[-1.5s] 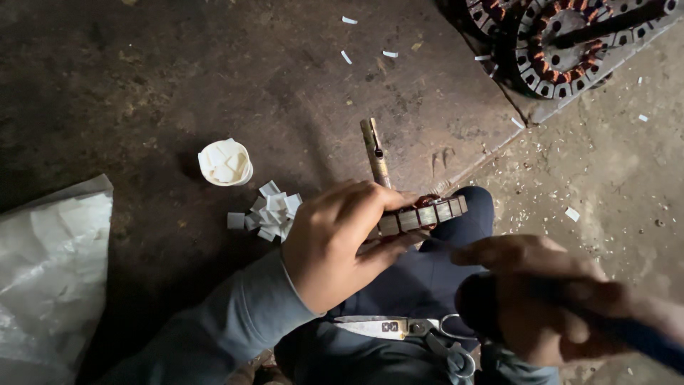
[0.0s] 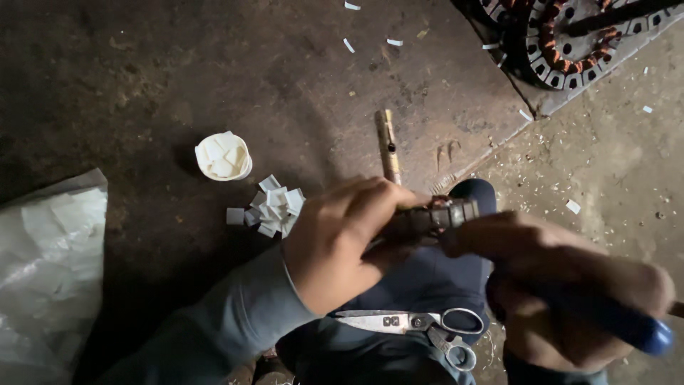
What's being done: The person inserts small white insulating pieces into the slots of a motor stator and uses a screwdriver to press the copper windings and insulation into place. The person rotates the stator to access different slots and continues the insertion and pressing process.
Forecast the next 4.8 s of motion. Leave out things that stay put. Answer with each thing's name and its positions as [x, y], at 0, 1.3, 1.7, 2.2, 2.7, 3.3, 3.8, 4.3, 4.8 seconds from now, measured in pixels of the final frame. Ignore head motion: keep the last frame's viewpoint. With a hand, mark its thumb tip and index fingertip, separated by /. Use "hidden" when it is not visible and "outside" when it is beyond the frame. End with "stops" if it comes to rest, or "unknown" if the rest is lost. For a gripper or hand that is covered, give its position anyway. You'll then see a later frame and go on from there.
blue-handled screwdriver: [556, 291] [577, 249] [573, 231] [570, 245] [571, 228] [562, 305] [546, 319] [516, 324] [500, 324]
left hand: [422, 250]/[414, 207] [428, 244]/[415, 210] [430, 241]/[414, 205] [427, 241]/[414, 205] [429, 240]/[416, 203] [429, 244]/[426, 193] [436, 243]/[425, 198] [433, 244]/[422, 198] [419, 240]/[415, 197]
right hand: [524, 284]/[539, 250] [603, 257]/[630, 224] [593, 243]/[618, 204] [616, 270]/[619, 220] [638, 245]/[601, 212] [594, 347]/[586, 307] [529, 310]/[530, 270] [516, 325]/[539, 297] [488, 316]/[502, 285]

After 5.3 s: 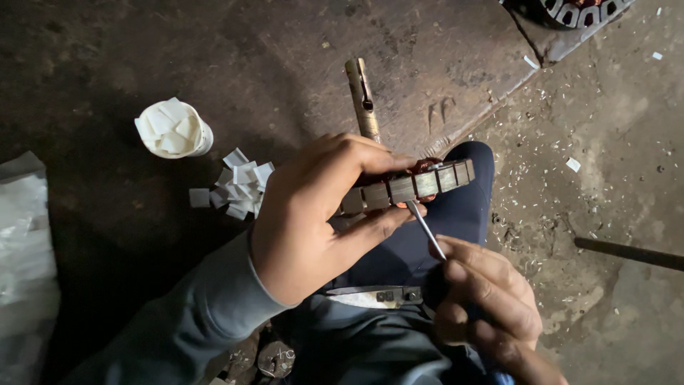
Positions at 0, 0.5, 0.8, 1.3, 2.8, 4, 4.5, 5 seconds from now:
motor stator with shaft: [404, 187] [403, 189] [403, 189] [398, 180] [398, 185] [409, 186] [414, 184] [417, 184]
blue-handled screwdriver: [465, 294] [513, 294] [494, 305] [447, 297] [567, 188] [574, 244] [512, 304] [538, 293]
left hand: [411, 213]/[397, 169] [413, 217]/[395, 173] [410, 218]/[401, 168] [403, 209]/[385, 167] [407, 211]/[381, 185] [417, 215]/[393, 171] [424, 212]/[396, 172] [428, 213]/[400, 174]
right hand: [445, 291]/[473, 278] [491, 300]/[514, 284] [467, 284]/[487, 252] [428, 295]/[454, 272] [535, 188]/[479, 170] [645, 262]/[559, 228] [495, 293]/[524, 252] [547, 319]/[542, 262]

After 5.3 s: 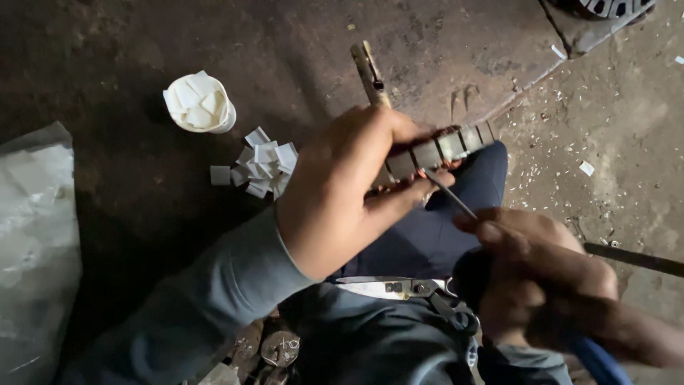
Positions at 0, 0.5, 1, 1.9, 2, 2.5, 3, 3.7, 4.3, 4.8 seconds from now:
motor stator with shaft: [425, 154] [407, 130] [414, 145] [413, 133] [414, 137] [417, 144] [416, 148] [414, 155] [417, 155] [418, 161]
blue-handled screwdriver: [532, 283] [541, 210] [565, 194] [515, 257] [506, 263] [519, 267] [515, 271] [556, 263] [608, 296] [455, 178]
left hand: [441, 183]/[410, 137] [421, 165]/[380, 130] [429, 179]/[392, 138] [413, 169]/[388, 127] [420, 176]/[394, 133] [424, 176]/[402, 134] [434, 177]/[406, 139] [425, 184]/[409, 138] [438, 175]/[420, 118] [409, 181]/[409, 84]
right hand: [519, 292]/[533, 234] [549, 204]/[647, 171] [573, 179]/[633, 131] [517, 272]/[623, 284] [508, 279]/[635, 312] [520, 281]/[642, 317] [510, 277]/[638, 325] [569, 250]/[640, 257] [599, 259]/[675, 243] [398, 198]/[435, 135]

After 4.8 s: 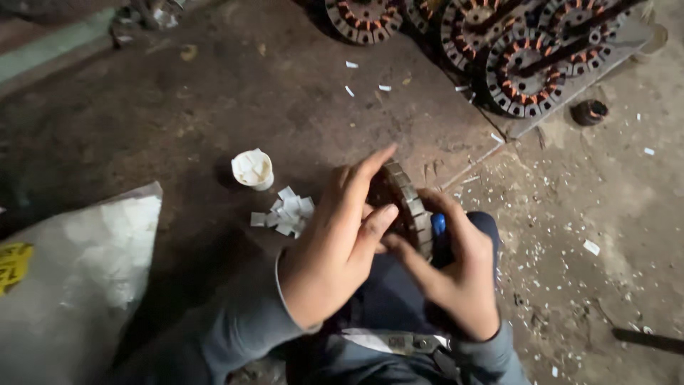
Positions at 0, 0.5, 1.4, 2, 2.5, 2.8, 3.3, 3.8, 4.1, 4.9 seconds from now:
motor stator with shaft: [404, 210] [389, 193] [406, 218] [390, 210] [394, 213] [396, 214] [393, 216] [396, 221] [398, 226] [370, 196]
blue-handled screwdriver: [438, 227] [458, 196] [524, 242] [506, 229] [542, 235] [543, 215] [532, 182] [509, 261] [497, 264] [424, 120]
left hand: [394, 217]/[391, 152] [386, 213]/[381, 177] [407, 243]/[415, 204] [399, 231]/[393, 195] [405, 236]/[397, 202] [411, 243]/[398, 202] [407, 244]/[395, 202] [406, 244]/[397, 207] [387, 250]/[402, 210] [374, 219]/[372, 188]
right hand: [393, 245]/[419, 194] [411, 206]/[424, 170] [568, 282]/[555, 236] [511, 249]/[517, 237] [619, 264]/[589, 237] [585, 225]/[583, 213] [554, 192]/[570, 178] [524, 293]/[536, 265] [462, 264]/[467, 223] [414, 140]/[423, 119]

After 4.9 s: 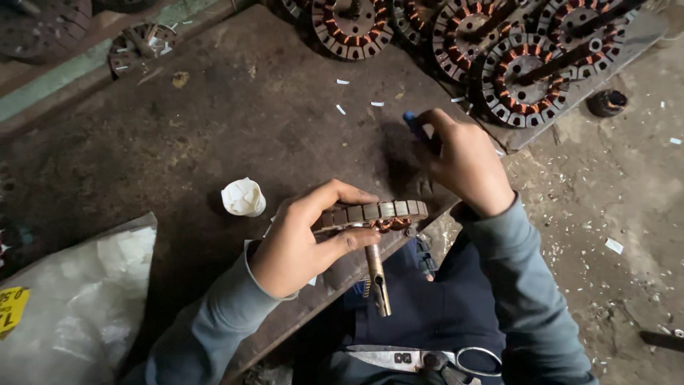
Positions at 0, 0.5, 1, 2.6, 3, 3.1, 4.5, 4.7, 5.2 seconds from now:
motor stator with shaft: [367, 216] [384, 211] [392, 202] [381, 203] [383, 205] [384, 210] [399, 221] [402, 220] [399, 209]
blue-handled screwdriver: [421, 134] [419, 149] stops
small white insulating piece: hidden hidden hidden hidden [449, 255] [425, 224] [423, 227] [428, 226] hidden
left hand: [372, 239]/[368, 207] [400, 235]/[387, 202] [406, 222]/[394, 189] [386, 218]/[387, 192] [386, 226]/[389, 194] [387, 230]/[390, 199] [408, 237]/[403, 203] [415, 234]/[407, 201] [403, 227]/[406, 190]
right hand: [414, 150]/[423, 128] [415, 324]/[437, 308] [328, 294]/[327, 258] unknown

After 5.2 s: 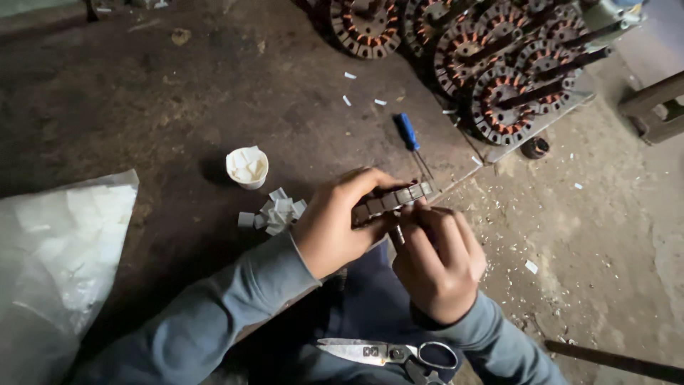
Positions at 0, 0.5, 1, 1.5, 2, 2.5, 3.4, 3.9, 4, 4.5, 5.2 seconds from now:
motor stator with shaft: [389, 202] [388, 210] [381, 206] [373, 206] [350, 226] [363, 263] [367, 267] [381, 272] [383, 271] [387, 272] [389, 272]
left hand: [390, 219]/[399, 184] [377, 228]/[400, 194] [369, 225]/[396, 193] [359, 228]/[382, 192] [353, 237]/[351, 204] [383, 300]/[378, 261] [387, 306]/[373, 264] [379, 302]/[387, 271] [387, 304]/[392, 270] [403, 293]/[403, 265] [419, 312]/[402, 275]
right hand: [404, 223]/[407, 208] [429, 233]/[414, 222] [421, 234]/[402, 215] [401, 242]/[396, 224] [368, 253]/[373, 198] [359, 319]/[390, 260] [371, 302]/[403, 270] [394, 339]/[419, 270] [401, 342]/[423, 271] [400, 343]/[432, 273] [408, 330]/[438, 272]

